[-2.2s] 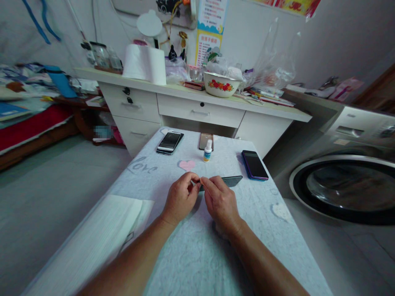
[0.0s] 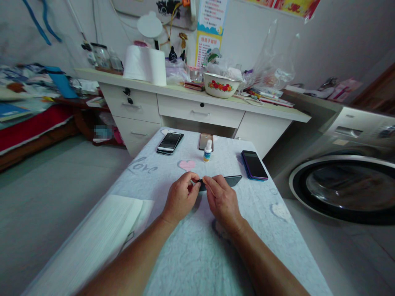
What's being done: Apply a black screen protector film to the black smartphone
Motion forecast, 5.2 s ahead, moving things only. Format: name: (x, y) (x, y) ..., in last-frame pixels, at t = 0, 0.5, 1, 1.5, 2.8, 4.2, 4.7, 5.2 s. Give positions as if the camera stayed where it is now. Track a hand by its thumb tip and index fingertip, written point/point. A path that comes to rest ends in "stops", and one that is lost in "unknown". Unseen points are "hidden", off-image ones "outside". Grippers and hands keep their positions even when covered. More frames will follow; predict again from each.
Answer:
right hand: (208, 187)/(202, 178) (208, 186)/(202, 178) (208, 187)/(202, 178) (209, 187)/(202, 178) (223, 180)/(218, 175) (211, 185)/(204, 179) stops

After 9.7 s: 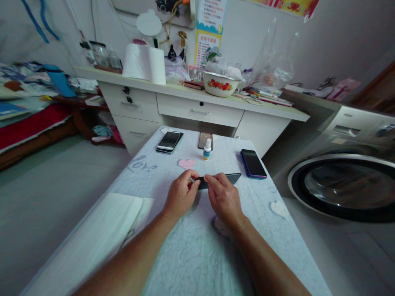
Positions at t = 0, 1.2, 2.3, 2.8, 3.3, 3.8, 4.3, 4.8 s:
right hand: (210, 183)/(203, 177) (207, 185)/(200, 179) (216, 182)/(211, 177) (211, 184)/(205, 178) (210, 184)/(203, 178) (210, 185)/(204, 178) (217, 183)/(210, 177) (220, 181)/(215, 177)

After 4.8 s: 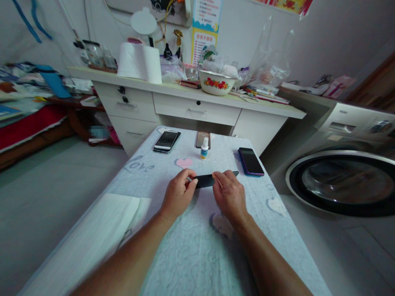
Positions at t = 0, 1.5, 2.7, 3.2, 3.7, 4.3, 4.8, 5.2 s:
right hand: (216, 179)/(211, 176) (205, 183)/(198, 179) (207, 183)/(200, 177) (216, 181)/(209, 176) (221, 179)/(214, 174) (224, 176)/(218, 172) (224, 176)/(218, 172) (219, 178)/(213, 173)

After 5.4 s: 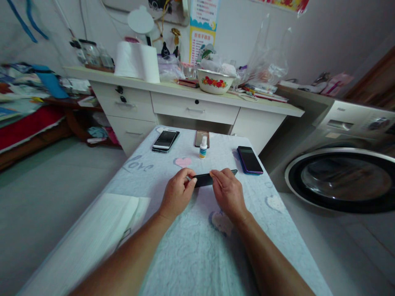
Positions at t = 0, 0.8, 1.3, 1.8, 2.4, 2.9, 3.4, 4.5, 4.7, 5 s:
right hand: (215, 178)/(209, 172) (213, 179)/(205, 173) (217, 177)/(211, 171) (218, 176)/(213, 171) (216, 178)/(210, 172) (213, 179)/(207, 172) (210, 181)/(203, 175) (222, 174)/(217, 170) (220, 175)/(215, 171) (214, 177)/(208, 173)

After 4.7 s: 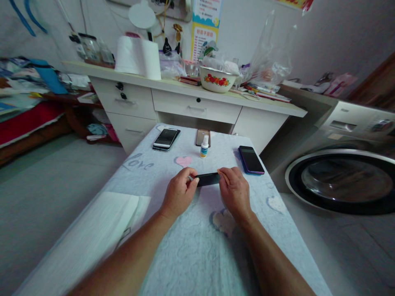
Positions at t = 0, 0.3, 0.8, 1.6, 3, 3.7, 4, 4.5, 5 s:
right hand: (222, 175)/(217, 171) (216, 177)/(210, 172) (210, 181)/(204, 176) (206, 184)/(199, 180) (206, 184)/(199, 179) (206, 184)/(198, 179) (206, 184)/(198, 178) (205, 185)/(196, 177) (212, 181)/(206, 175)

